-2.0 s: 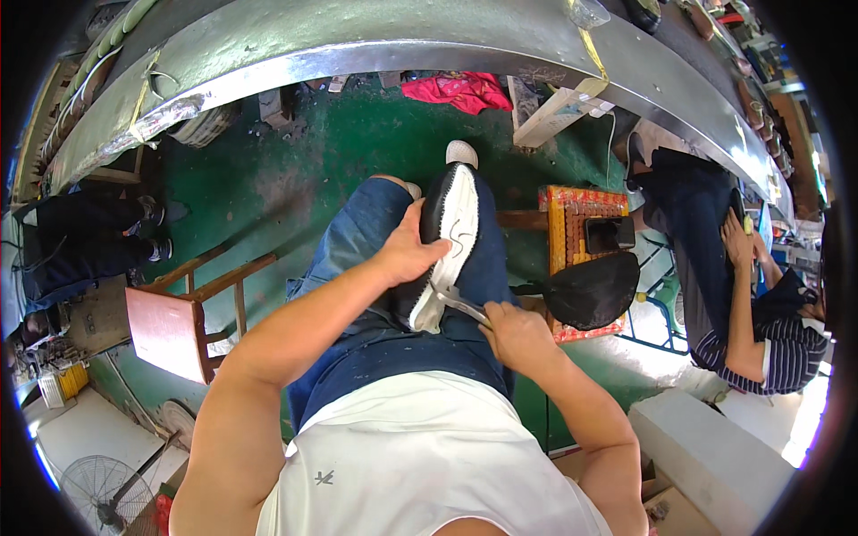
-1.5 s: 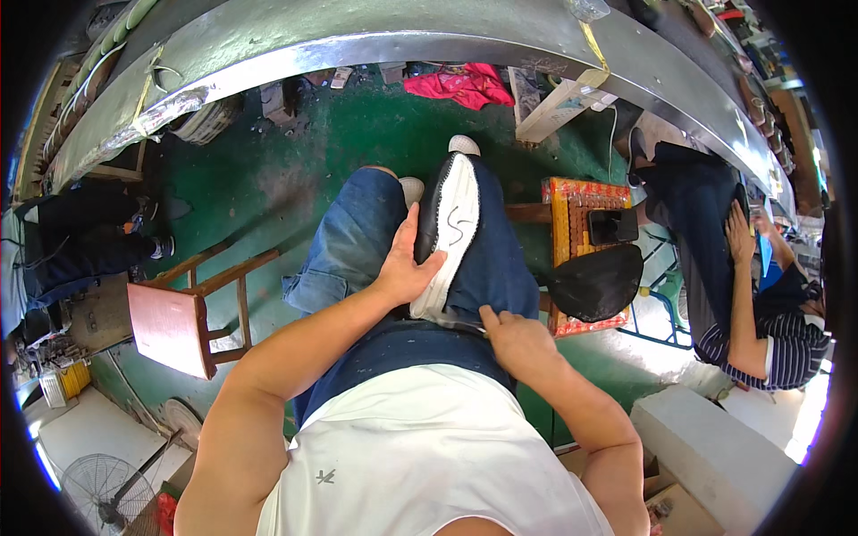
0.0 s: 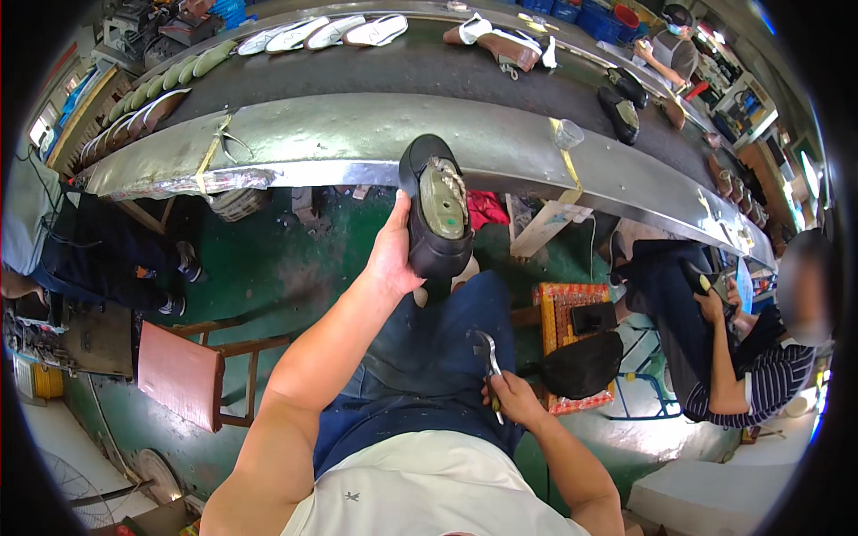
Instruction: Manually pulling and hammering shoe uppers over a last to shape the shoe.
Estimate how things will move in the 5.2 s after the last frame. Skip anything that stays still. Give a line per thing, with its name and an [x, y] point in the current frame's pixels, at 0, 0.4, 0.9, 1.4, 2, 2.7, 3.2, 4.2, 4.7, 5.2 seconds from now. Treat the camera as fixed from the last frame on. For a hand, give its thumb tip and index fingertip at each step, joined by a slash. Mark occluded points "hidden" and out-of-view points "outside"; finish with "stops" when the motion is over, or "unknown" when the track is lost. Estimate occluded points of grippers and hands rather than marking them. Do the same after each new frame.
black shoe on a last: [437, 208] [439, 172] [470, 73] [469, 67] [469, 70] [479, 78] stops
metal lasting pliers: [492, 367] [518, 325] [620, 174] [609, 163] [608, 165] [619, 174] [635, 191] [520, 290] [474, 367] [494, 336]
brown shoe with white insole: [377, 29] [377, 29] [377, 29] [377, 29] [377, 29] [377, 29] [401, 35] [347, 125] [352, 135] [412, 245]
brown shoe with white insole: [335, 31] [335, 31] [335, 31] [335, 31] [335, 31] [335, 31] [370, 31] [310, 111] stops
left hand: [399, 192]/[449, 196] [410, 154]/[453, 162] [451, 62]/[441, 66] [438, 80]/[451, 70] [453, 70]/[441, 71] [349, 41]/[341, 51] [379, 37]/[359, 43] [318, 162]/[290, 158] [384, 107]/[361, 104] [405, 200]/[405, 174]
right hand: [492, 377]/[486, 386] [517, 347]/[523, 345] [617, 191]/[628, 181] [608, 176]/[621, 168] [609, 178]/[622, 170] [616, 185]/[628, 178] [632, 200]/[643, 192] [512, 313]/[516, 309] [465, 397]/[465, 385] [485, 368]/[483, 362]

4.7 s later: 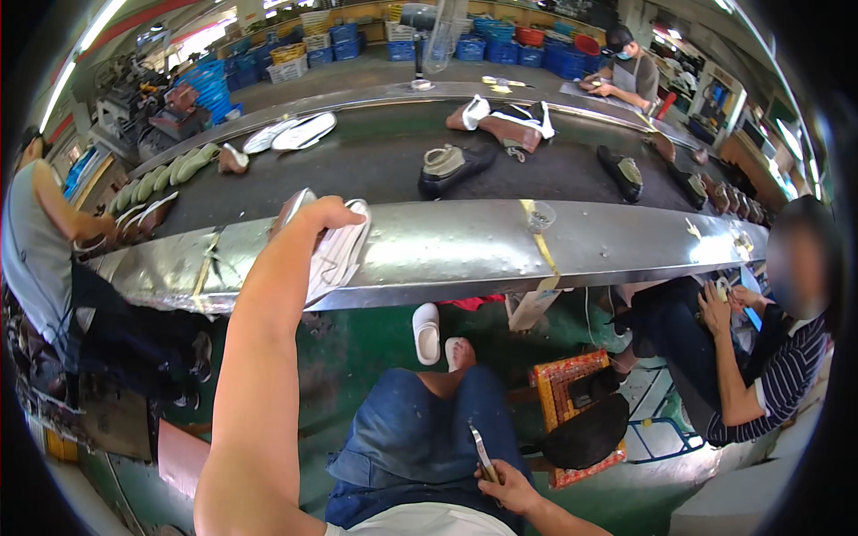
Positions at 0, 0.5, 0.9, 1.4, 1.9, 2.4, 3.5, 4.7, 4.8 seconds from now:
metal lasting pliers: [484, 456] [498, 430] [483, 451] [473, 445] [463, 416] [461, 421] [489, 425] [487, 449] [486, 431]
brown shoe with white insole: [338, 252] [403, 375] [433, 444] [437, 445] [432, 434] [428, 432] [447, 429] [469, 428] [469, 426]
left hand: [365, 217]/[343, 213] [393, 326]/[392, 294] [427, 409]/[432, 382] [432, 413]/[432, 385] [420, 401]/[419, 379] [419, 396]/[416, 380] [427, 444]/[418, 409] [444, 427]/[445, 418] [450, 430]/[447, 414]
right hand: [478, 484]/[478, 472] [491, 461]/[490, 454] [481, 475]/[477, 464] [473, 460]/[464, 461] [467, 434]/[470, 426] [472, 443]/[476, 437] [476, 452]/[481, 445] [500, 469]/[503, 451] [504, 452]/[506, 429]

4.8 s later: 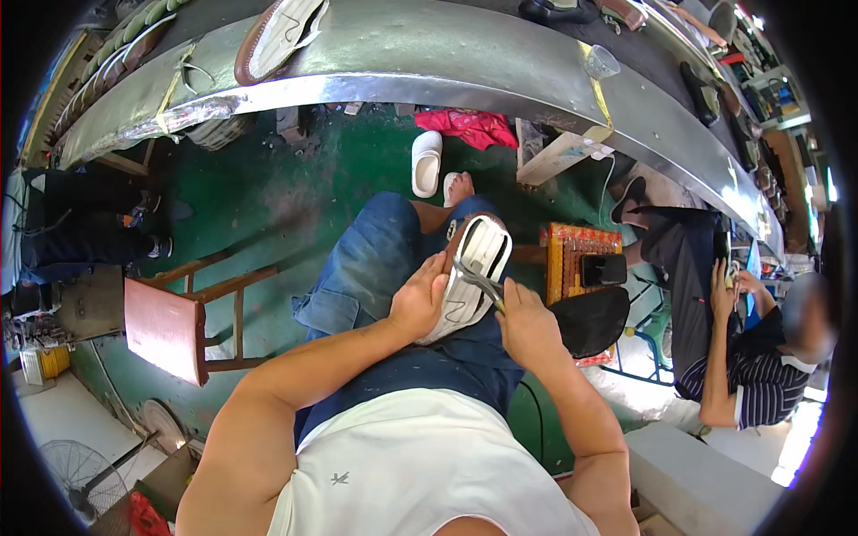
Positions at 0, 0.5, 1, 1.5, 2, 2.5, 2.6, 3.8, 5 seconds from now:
metal lasting pliers: [484, 285] [502, 291] [497, 259] [485, 294] [521, 302] [517, 302] [497, 302] [480, 278] [493, 243]
brown shoe with white insole: [465, 275] [476, 271] [473, 275] [466, 279] [474, 258] [458, 281] stops
left hand: [440, 276]/[439, 254] [458, 292]/[472, 261] [460, 293]/[477, 262] [444, 304]/[431, 263] [434, 300]/[439, 232] [456, 267]/[458, 251] [435, 273]/[439, 261] [455, 262]/[444, 234] [453, 269]/[437, 234]
right hand: [499, 316]/[507, 289] [508, 314]/[510, 306] [507, 280]/[510, 274] [493, 310]/[496, 309] [513, 323]/[504, 323] [508, 335]/[507, 329] [503, 336]/[502, 319] [484, 308]/[486, 300] [501, 267]/[497, 287]

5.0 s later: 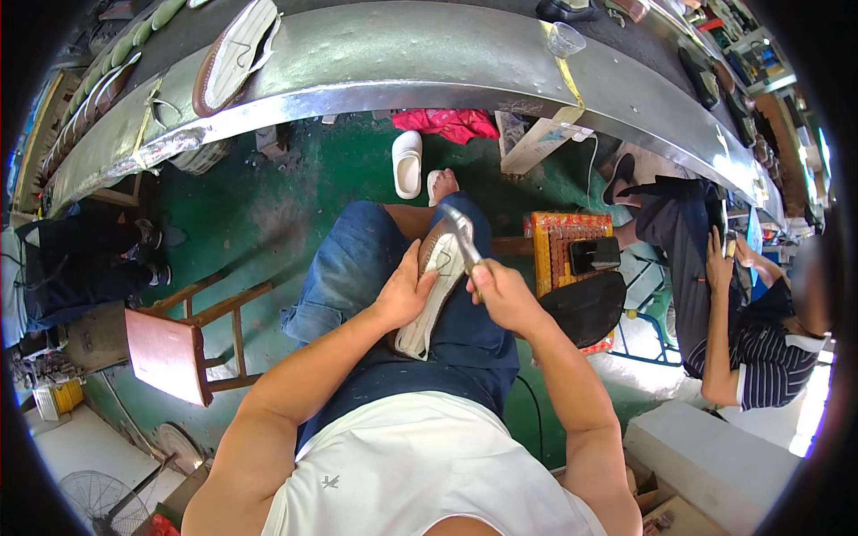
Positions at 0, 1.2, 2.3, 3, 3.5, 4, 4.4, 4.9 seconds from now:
metal lasting pliers: [465, 243] [432, 322] [463, 360] [485, 284] [487, 279] [484, 279] [474, 277] [493, 317]
brown shoe with white insole: [432, 285] [424, 284] [440, 289] [434, 285] [437, 286] [438, 289] [436, 289] [446, 297]
left hand: [430, 273]/[411, 239] [429, 271]/[426, 255] [424, 327]/[410, 276] [444, 253]/[445, 244] [446, 257]/[445, 245] [443, 254]/[443, 244] [441, 256]/[440, 244] [468, 268]/[460, 260]
right hand: [475, 266]/[476, 287] [444, 344]/[453, 328] [484, 373]/[485, 362] [489, 304]/[485, 313] [495, 309]/[500, 315] [487, 306]/[492, 303] [483, 305]/[487, 294] [488, 340]/[480, 341]

